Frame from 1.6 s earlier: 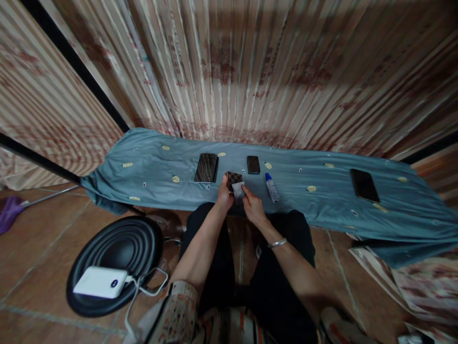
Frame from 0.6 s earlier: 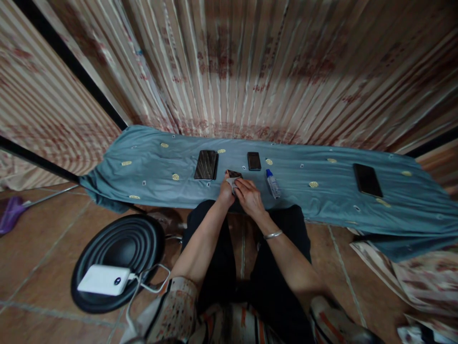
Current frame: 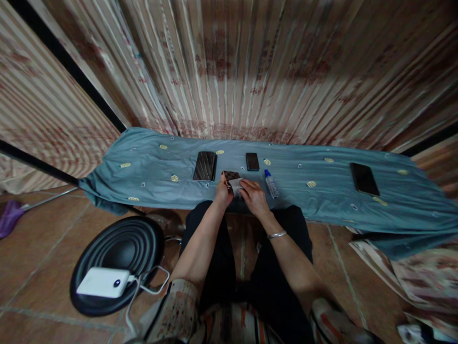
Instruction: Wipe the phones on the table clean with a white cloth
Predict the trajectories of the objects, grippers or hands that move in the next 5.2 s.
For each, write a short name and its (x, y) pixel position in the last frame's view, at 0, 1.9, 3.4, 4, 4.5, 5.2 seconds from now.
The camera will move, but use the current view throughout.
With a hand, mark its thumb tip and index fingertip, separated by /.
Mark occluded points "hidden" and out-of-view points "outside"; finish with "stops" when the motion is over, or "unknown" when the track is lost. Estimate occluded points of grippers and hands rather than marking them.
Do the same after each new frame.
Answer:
small white cloth: (235, 185) (236, 188) (230, 183) (231, 181) (236, 175) (242, 179)
right hand: (239, 189)/(236, 182) (241, 194)/(234, 186) (230, 194)/(229, 180) (231, 195)/(228, 180) (236, 182)/(234, 169) (241, 187)/(240, 174)

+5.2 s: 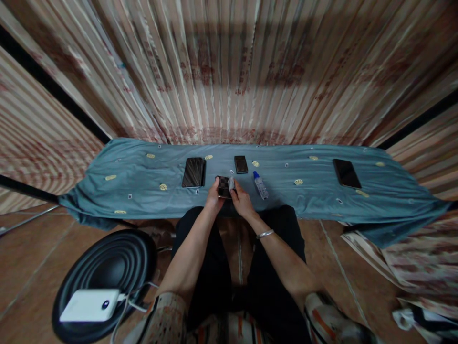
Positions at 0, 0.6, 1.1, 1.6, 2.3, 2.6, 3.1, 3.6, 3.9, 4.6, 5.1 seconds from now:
small white cloth: (231, 183) (227, 196) (227, 183) (219, 185) (228, 187) (224, 188) (233, 186) (235, 192) (238, 191) (235, 177) (233, 176)
left hand: (218, 178)/(225, 179) (212, 177)/(219, 178) (214, 175)/(229, 175) (212, 177)/(223, 179) (216, 179)/(224, 178) (219, 180)/(225, 180) (213, 179)/(221, 174) (218, 178)/(224, 174) (227, 179)/(227, 176) (233, 183)/(230, 178) (238, 185)/(232, 179)
right hand: (231, 191)/(230, 178) (230, 201)/(224, 190) (226, 191)/(227, 177) (223, 196)/(216, 183) (229, 193)/(226, 183) (225, 194)/(221, 185) (235, 189)/(231, 181) (235, 187)/(234, 195) (237, 181)/(234, 189) (234, 178)/(231, 182) (235, 180)/(228, 175)

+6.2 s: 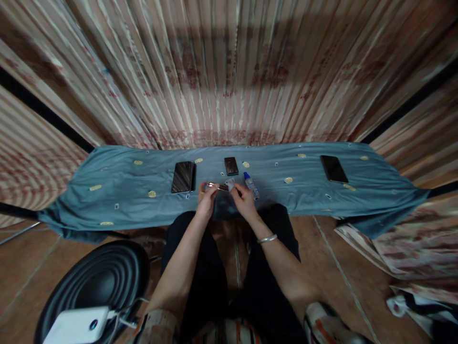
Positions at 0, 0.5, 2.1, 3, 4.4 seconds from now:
small white cloth: (230, 184) (212, 194) (225, 184) (215, 192) (222, 180)
left hand: (217, 184)/(207, 181) (207, 178)/(213, 181) (214, 182)/(218, 181) (206, 181)/(212, 184) (221, 184)/(216, 184)
right hand: (231, 187)/(224, 187) (212, 203)/(209, 188) (228, 191)/(222, 182) (221, 204)/(210, 189) (226, 188)/(220, 177)

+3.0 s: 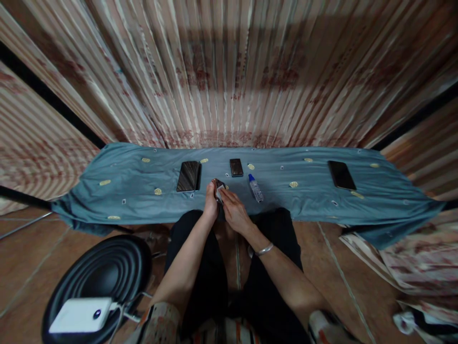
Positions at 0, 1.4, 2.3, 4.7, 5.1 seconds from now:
brown checkered phone: (218, 187) (225, 193) (217, 189) stops
small white cloth: (220, 192) (227, 180) (224, 190) (217, 194) (215, 192)
left hand: (211, 181)/(217, 184) (226, 184)/(221, 184) (208, 184)/(213, 179) (209, 187)/(215, 184) unknown
right hand: (225, 204)/(215, 189) (231, 189)/(225, 178) (229, 197)/(223, 186) (220, 198)/(217, 189) (219, 198)/(216, 189)

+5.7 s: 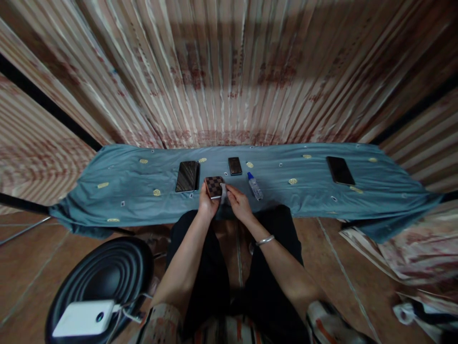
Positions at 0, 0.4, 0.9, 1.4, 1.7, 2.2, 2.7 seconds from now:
brown checkered phone: (214, 186) (220, 190) (224, 196) stops
small white cloth: (223, 192) (228, 187) (227, 186) (228, 185) (233, 187) (228, 188) hidden
left hand: (205, 183)/(210, 177) (212, 184)/(219, 182) (219, 185)/(224, 186) (222, 183)/(226, 186) (220, 182)/(225, 185) (226, 187)/(229, 189) (221, 183)/(230, 188)

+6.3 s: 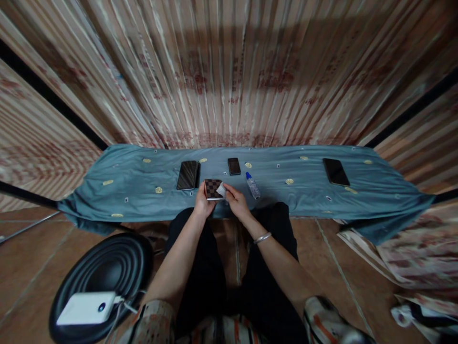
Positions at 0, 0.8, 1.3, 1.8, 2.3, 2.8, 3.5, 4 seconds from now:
brown checkered phone: (213, 189) (213, 188) (214, 186) (216, 184) (218, 187) (220, 186) (227, 191) (227, 190)
small white cloth: (221, 190) (220, 198) (217, 193) (223, 192) (221, 194) (224, 194) (231, 184) (234, 182)
right hand: (225, 192)/(220, 184) (223, 199)/(218, 189) (220, 195)/(215, 188) (225, 195)/(222, 186) (222, 193)/(218, 187) (223, 189)/(219, 190) (230, 180)/(226, 186) (228, 182)/(227, 186)

